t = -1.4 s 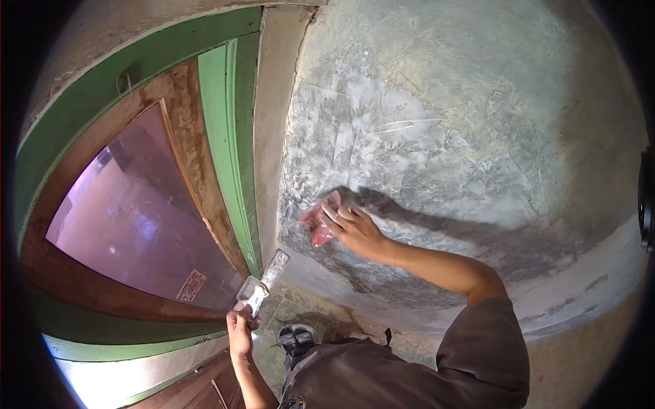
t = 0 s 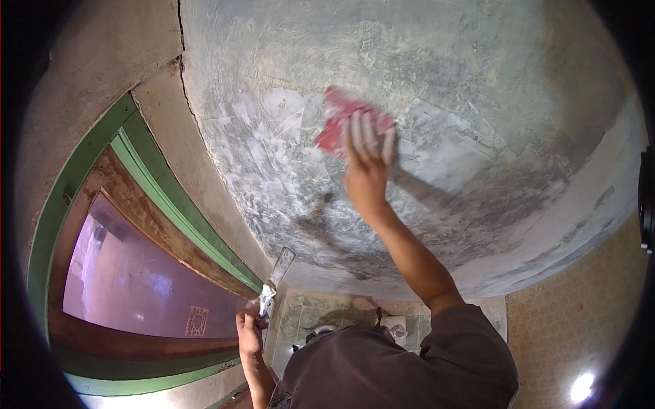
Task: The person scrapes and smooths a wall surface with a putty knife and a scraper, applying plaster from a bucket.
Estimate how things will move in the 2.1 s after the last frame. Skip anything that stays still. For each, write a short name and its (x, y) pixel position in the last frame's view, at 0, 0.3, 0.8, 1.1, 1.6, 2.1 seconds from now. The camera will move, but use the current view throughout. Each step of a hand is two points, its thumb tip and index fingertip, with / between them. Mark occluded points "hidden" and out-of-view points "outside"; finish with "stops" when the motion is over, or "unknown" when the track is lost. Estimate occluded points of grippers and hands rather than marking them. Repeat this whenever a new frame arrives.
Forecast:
red sandpaper sheet: (351, 124) (337, 143) (353, 154) (341, 158) (333, 166) (336, 124)
left hand: (248, 307)/(251, 306) (250, 307)/(253, 304) (251, 308)/(258, 305) (253, 305)/(259, 301) (254, 304)/(257, 301) (258, 302)/(263, 299)
right hand: (358, 154)/(345, 125) (345, 166)/(327, 147) (360, 180)/(348, 156) (350, 179)/(336, 156) (344, 186)/(324, 171) (348, 153)/(322, 137)

